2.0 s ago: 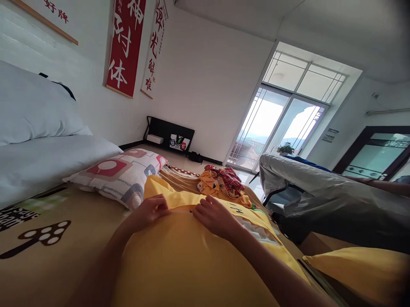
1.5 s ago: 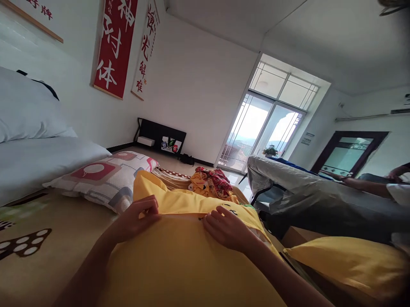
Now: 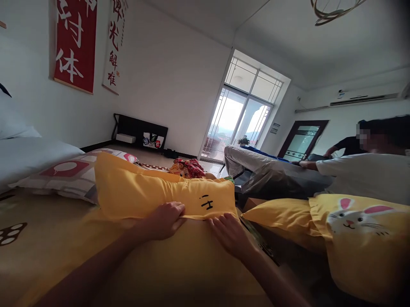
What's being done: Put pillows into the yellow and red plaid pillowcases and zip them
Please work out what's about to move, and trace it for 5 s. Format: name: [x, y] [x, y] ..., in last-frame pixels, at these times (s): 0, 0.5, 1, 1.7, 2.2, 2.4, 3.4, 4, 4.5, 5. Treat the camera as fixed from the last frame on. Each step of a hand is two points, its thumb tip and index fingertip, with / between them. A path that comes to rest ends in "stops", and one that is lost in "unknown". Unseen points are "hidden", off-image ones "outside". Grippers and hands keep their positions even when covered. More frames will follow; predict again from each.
yellow pillow with rabbit print: [167, 249] [170, 252] [169, 249] [168, 246] [171, 245] [174, 244] [173, 249] [170, 246] [166, 246] [166, 242]
left hand: [183, 217]/[179, 221] [185, 230]/[185, 231] [183, 227]/[182, 230] unknown
right hand: [216, 227]/[208, 225] [224, 231]/[219, 220] [216, 236]/[214, 223] [208, 226]/[203, 219] [224, 208]/[219, 212] [215, 217]/[212, 213] [213, 219]/[213, 224] [199, 233]/[195, 237] [222, 227]/[217, 232] [234, 220]/[233, 224]

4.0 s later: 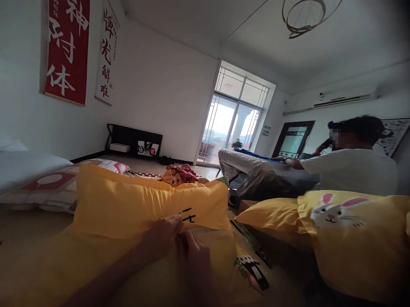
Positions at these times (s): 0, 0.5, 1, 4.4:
yellow pillow with rabbit print: [151, 253] [148, 254] [150, 251] [153, 243]
left hand: [180, 221]/[177, 233] [179, 217]/[176, 227] [180, 216]/[176, 226] [129, 197]/[133, 192]
right hand: [182, 237]/[178, 242] [206, 230]/[202, 235] [222, 223]/[221, 226] [205, 201]/[204, 199]

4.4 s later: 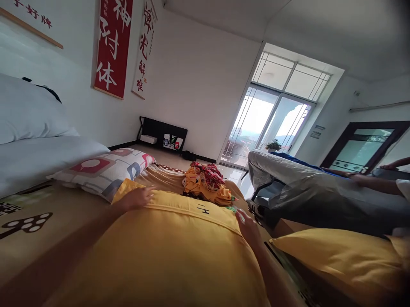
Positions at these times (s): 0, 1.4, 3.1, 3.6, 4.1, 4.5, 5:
yellow pillow with rabbit print: [173, 247] [176, 247] hidden hidden [184, 250] stops

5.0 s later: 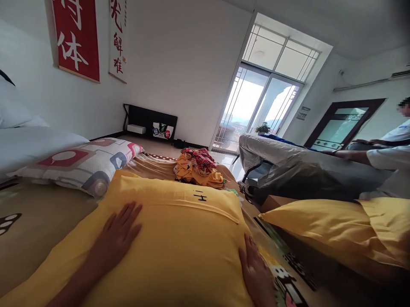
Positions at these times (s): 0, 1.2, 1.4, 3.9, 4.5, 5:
left hand: [139, 226]/[142, 207] [99, 219]/[116, 208] [163, 185]/[171, 180] outside unknown
right hand: [239, 246]/[243, 232] [167, 200]/[173, 191] [170, 199]/[175, 190] [400, 150]/[379, 152] unknown

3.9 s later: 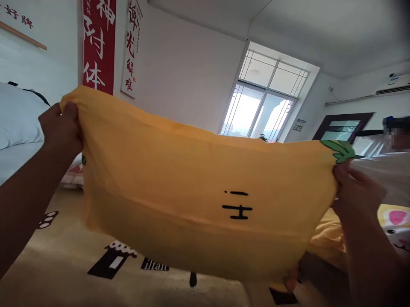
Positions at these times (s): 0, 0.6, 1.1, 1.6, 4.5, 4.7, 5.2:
yellow pillow with rabbit print: [195, 200] hidden hidden [177, 224] [171, 234] stops

